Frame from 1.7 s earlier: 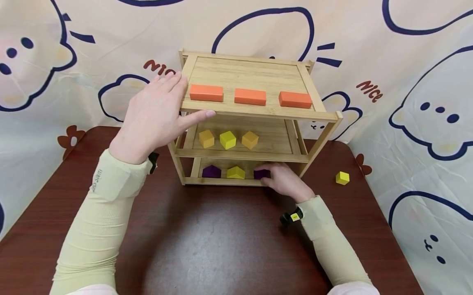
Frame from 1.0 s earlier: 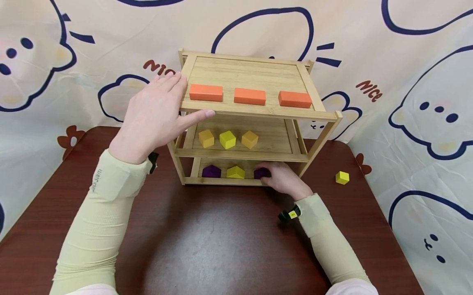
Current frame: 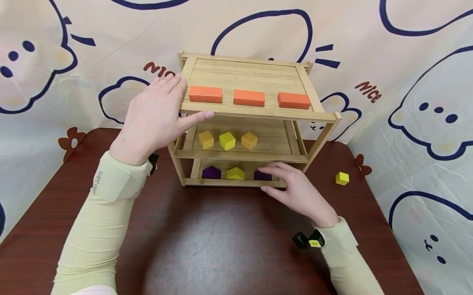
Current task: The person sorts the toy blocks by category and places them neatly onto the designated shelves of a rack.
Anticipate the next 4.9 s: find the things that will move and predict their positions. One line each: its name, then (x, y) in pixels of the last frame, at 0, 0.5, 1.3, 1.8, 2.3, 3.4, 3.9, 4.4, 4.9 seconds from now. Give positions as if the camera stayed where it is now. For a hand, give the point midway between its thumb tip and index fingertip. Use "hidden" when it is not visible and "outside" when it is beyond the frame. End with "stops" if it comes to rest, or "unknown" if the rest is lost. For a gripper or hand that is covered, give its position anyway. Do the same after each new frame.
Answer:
right hand: (255, 179) (275, 171) (338, 144) (354, 140) (351, 145) (331, 163) (326, 170) (331, 172) (334, 174)

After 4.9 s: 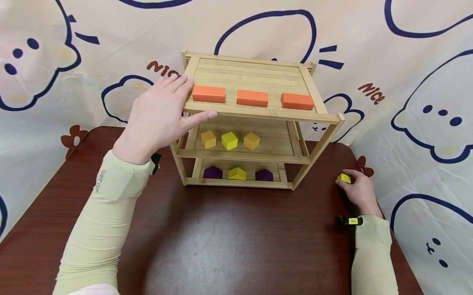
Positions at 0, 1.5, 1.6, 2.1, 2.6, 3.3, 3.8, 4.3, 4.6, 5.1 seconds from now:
yellow cube block: (344, 179) (342, 172) (342, 171) (343, 168) (344, 164) (346, 157) (348, 155) (350, 154) (351, 155) (347, 156)
right hand: (336, 175) (334, 168) (334, 168) (335, 165) (335, 161) (337, 154) stops

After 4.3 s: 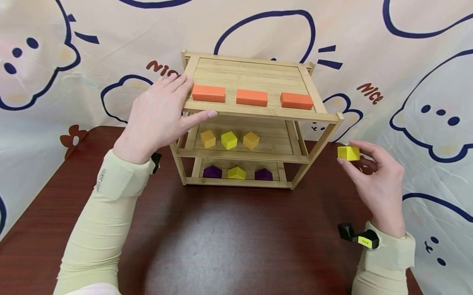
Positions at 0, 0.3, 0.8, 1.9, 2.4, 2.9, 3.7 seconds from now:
yellow cube block: (349, 153) (350, 154) (346, 155) (304, 158) (288, 154) (279, 147) hidden
right hand: (341, 150) (341, 149) (339, 152) (296, 159) (280, 153) (273, 146) unknown

